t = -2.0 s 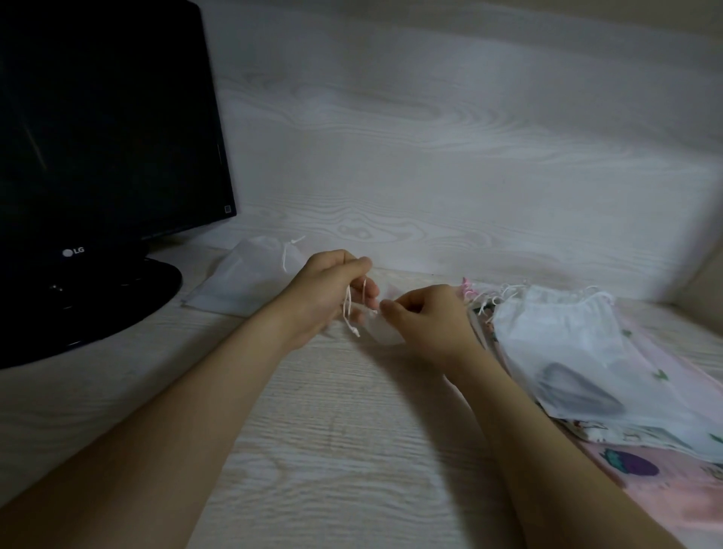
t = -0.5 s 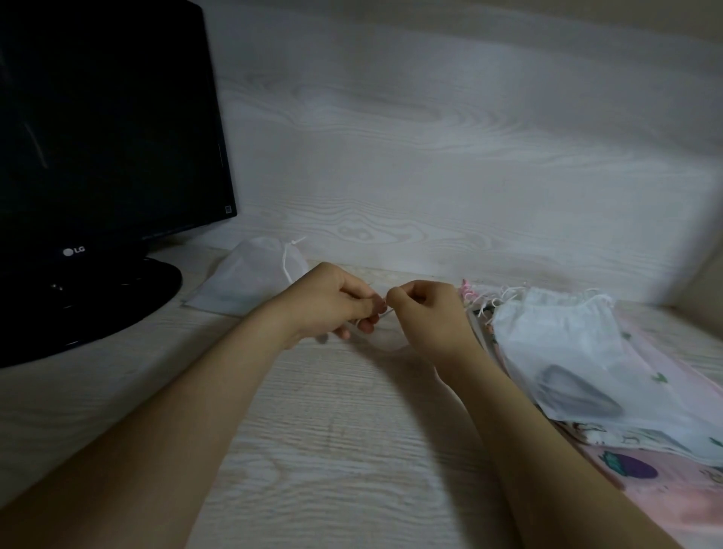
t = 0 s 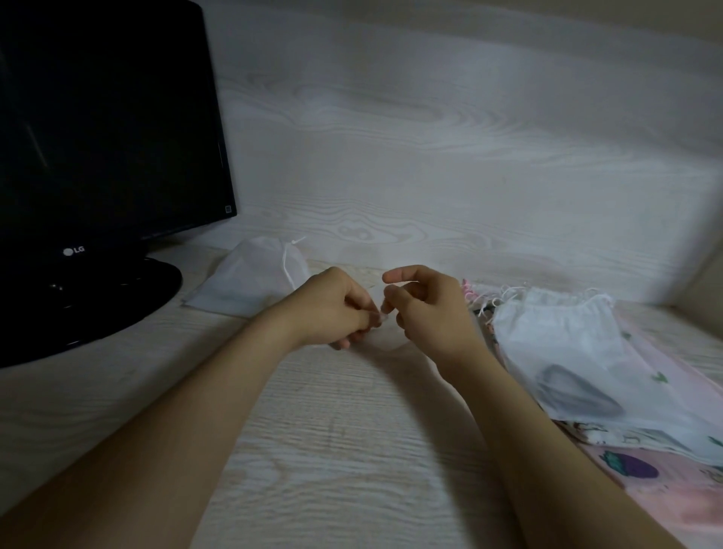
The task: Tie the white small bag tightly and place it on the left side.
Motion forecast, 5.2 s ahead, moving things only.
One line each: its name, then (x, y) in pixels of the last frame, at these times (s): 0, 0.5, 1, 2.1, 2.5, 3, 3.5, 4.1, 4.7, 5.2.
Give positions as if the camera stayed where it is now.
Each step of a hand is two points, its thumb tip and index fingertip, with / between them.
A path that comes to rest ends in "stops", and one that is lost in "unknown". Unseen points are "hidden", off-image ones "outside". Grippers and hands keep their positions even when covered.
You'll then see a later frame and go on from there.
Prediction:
small white drawstring bag with pink contents: (387, 329) (391, 324) (380, 319) (375, 314) (379, 316) (383, 313) (380, 310) (373, 316) (369, 315) (377, 315)
left hand: (382, 316)/(382, 327) (380, 313)/(384, 324) (377, 299)/(380, 313) (366, 298)/(358, 285) (368, 289)/(375, 281) (376, 278)/(365, 293) (350, 262)/(352, 292) (344, 256)/(345, 281) (304, 259)/(306, 270) (297, 287)/(300, 279)
right hand: (394, 290)/(387, 280) (413, 274)/(418, 227) (365, 310)/(368, 301) (373, 295)/(370, 308) (384, 295)/(377, 304) (391, 290)/(384, 296) (392, 291)/(385, 297) (378, 304)/(375, 303) (381, 321)/(382, 320) (402, 322)/(402, 322)

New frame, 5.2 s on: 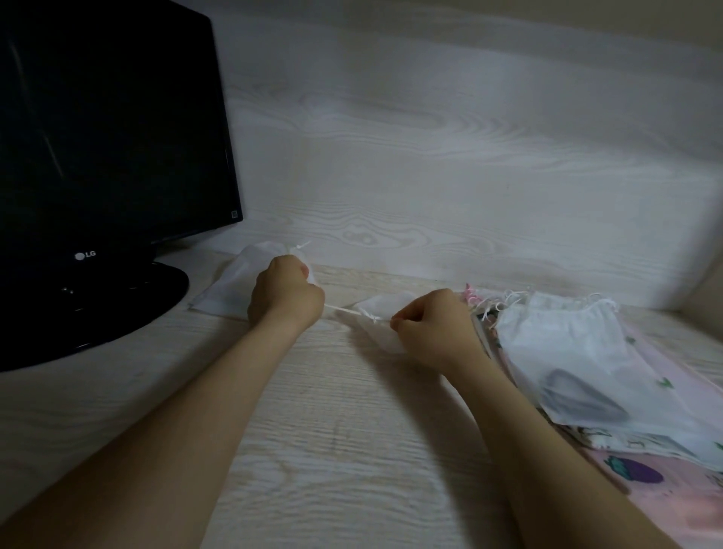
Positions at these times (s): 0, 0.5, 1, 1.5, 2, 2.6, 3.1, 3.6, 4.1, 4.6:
small white drawstring bag with pink contents: (381, 319) (374, 302) (364, 282) (275, 274) (257, 268) (252, 287) stops
small white drawstring bag with dark contents: (571, 363) (571, 363) (571, 363) (571, 363) (571, 363) (571, 363) (579, 362) (557, 349) (399, 297) (394, 300)
left hand: (302, 291)/(305, 284) (333, 281)/(342, 260) (341, 246)/(338, 259) (250, 234)/(254, 220) (320, 301)/(273, 260) (387, 329)/(394, 324) (409, 343)/(412, 336) (407, 343)/(412, 334) (346, 306)/(372, 243) (343, 283)/(333, 302)
right hand: (406, 327)/(405, 327) (408, 277)/(404, 284) (413, 259)/(434, 234) (341, 317)/(332, 255) (352, 331)/(341, 297) (426, 302)/(416, 300) (491, 344)/(510, 322) (479, 305)/(472, 300) (426, 303)/(397, 290) (449, 302)/(441, 286)

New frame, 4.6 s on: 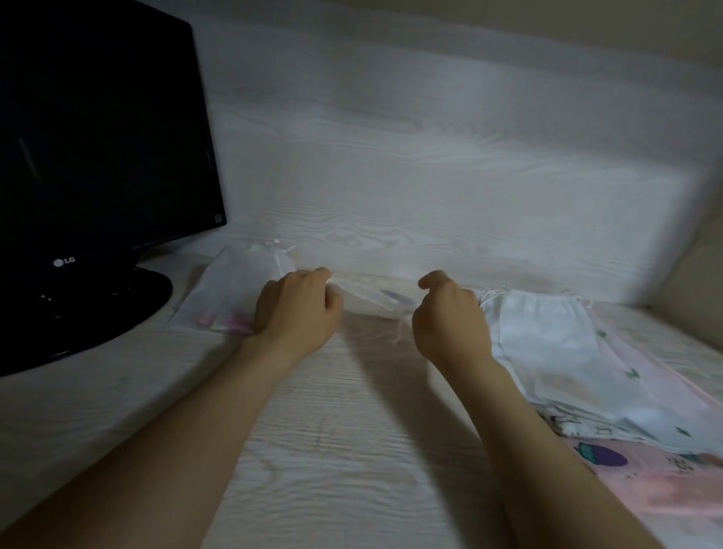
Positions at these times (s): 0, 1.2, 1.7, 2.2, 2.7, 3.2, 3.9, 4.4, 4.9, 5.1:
small white drawstring bag with dark contents: (375, 300) (361, 289) (366, 287) (366, 298) (362, 301) (363, 307) (360, 309) (358, 312) (369, 319) (365, 322)
left hand: (327, 285)/(317, 304) (296, 271)/(307, 270) (284, 263)/(292, 255) (314, 268)/(336, 273) (318, 276)/(321, 279) (336, 278)/(317, 318) (314, 266)/(306, 301) (326, 279)/(325, 286) (349, 297)/(358, 309) (349, 301)/(356, 313)
right hand: (430, 301)/(422, 286) (421, 291)/(413, 275) (451, 277)/(445, 269) (418, 296)/(410, 254) (404, 296)/(402, 301) (384, 288)/(398, 320) (400, 286)/(417, 324) (407, 306)/(400, 303) (398, 301)/(385, 295) (384, 300)/(371, 293)

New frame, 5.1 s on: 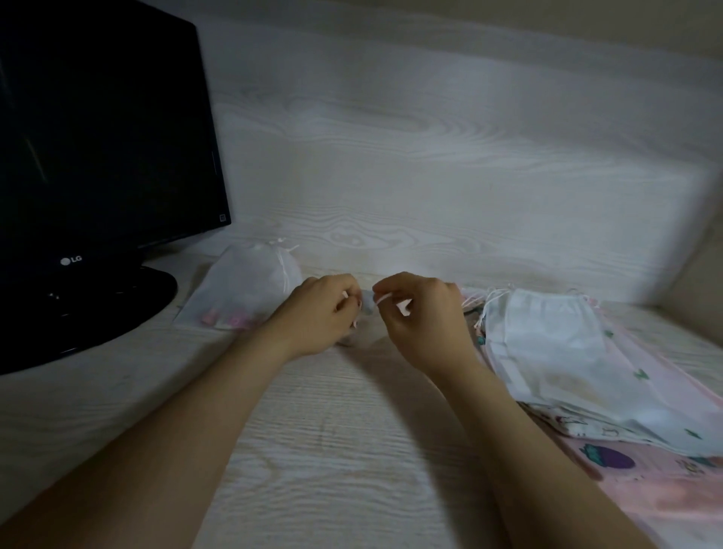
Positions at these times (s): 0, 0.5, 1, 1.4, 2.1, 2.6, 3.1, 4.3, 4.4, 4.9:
small white drawstring bag with dark contents: (367, 320) (368, 325) (373, 325) (385, 333) (380, 334) (379, 338) (378, 345) (363, 341) (363, 342) (364, 336)
left hand: (352, 300)/(359, 312) (357, 301)/(364, 312) (367, 296)/(369, 275) (370, 299)/(380, 268) (382, 304)/(368, 284) (378, 313)/(377, 327) (388, 317)/(387, 339) (371, 307)/(376, 315) (365, 308)/(373, 316) (361, 308)/(363, 300)
right hand: (387, 299)/(374, 292) (385, 325)/(385, 337) (409, 298)/(390, 283) (403, 290)/(392, 292) (404, 286)/(389, 288) (425, 285)/(399, 297) (402, 283)/(387, 262) (362, 310)/(363, 297) (364, 310)/(361, 306) (388, 314)/(382, 325)

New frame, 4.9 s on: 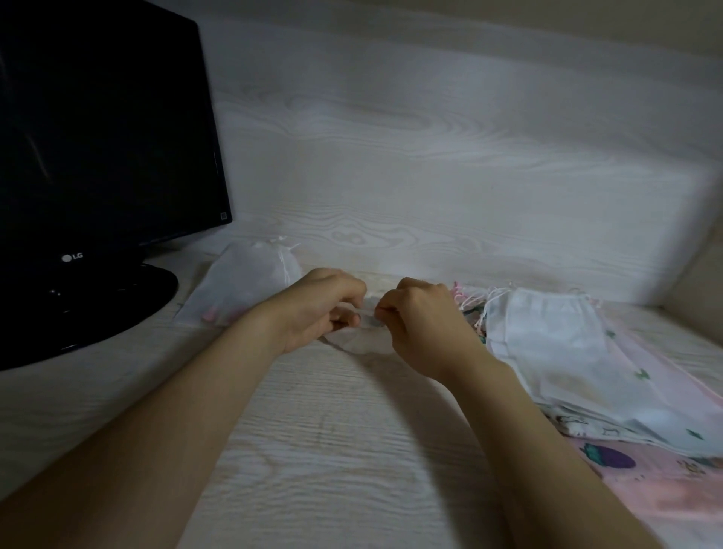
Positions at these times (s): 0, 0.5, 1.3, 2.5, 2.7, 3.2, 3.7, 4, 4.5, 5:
small white drawstring bag with dark contents: (364, 334) (365, 318) (359, 318) (348, 321) (357, 317) (374, 317) (371, 319) (373, 319) stops
left hand: (361, 306)/(363, 298) (360, 292)/(370, 292) (341, 244)/(335, 262) (355, 257)/(349, 269) (344, 253)/(350, 277) (372, 301)/(363, 304) (348, 293)/(347, 311) (367, 287)/(338, 311) (363, 296)/(348, 315) (363, 275)/(360, 294)
right hand: (388, 313)/(382, 324) (383, 290)/(373, 301) (381, 292)/(374, 300) (361, 319)/(371, 337) (376, 307)/(380, 322) (386, 299)/(388, 310) (388, 305)/(380, 315) (379, 300)/(379, 320) (388, 306)/(411, 332) (376, 301)/(394, 330)

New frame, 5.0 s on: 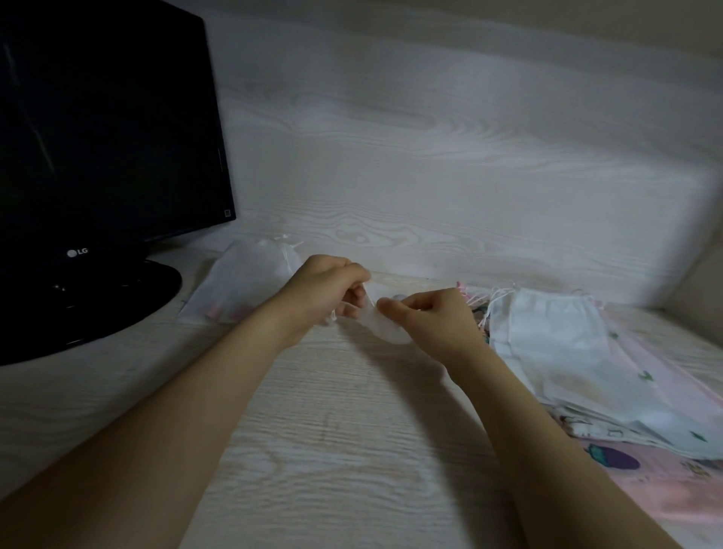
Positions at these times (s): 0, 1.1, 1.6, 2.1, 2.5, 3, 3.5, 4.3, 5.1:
small white drawstring bag with dark contents: (382, 320) (383, 328) (380, 329) (387, 331) (385, 330) (394, 329) (365, 331) (377, 326) (381, 321)
left hand: (367, 273)/(365, 293) (375, 281)/(382, 304) (381, 281)/(375, 299) (385, 301)/(390, 310) (376, 307)/(377, 318) (390, 322)/(389, 331) (380, 298)/(384, 317) (369, 323)/(376, 314) (363, 285)/(357, 278)
right hand: (380, 300)/(398, 329) (385, 290)/(378, 297) (390, 289)/(388, 307) (405, 291)/(393, 302) (401, 293)/(391, 275) (411, 270)/(404, 259) (369, 319)/(371, 297) (387, 306)/(378, 310) (389, 298)/(383, 314)

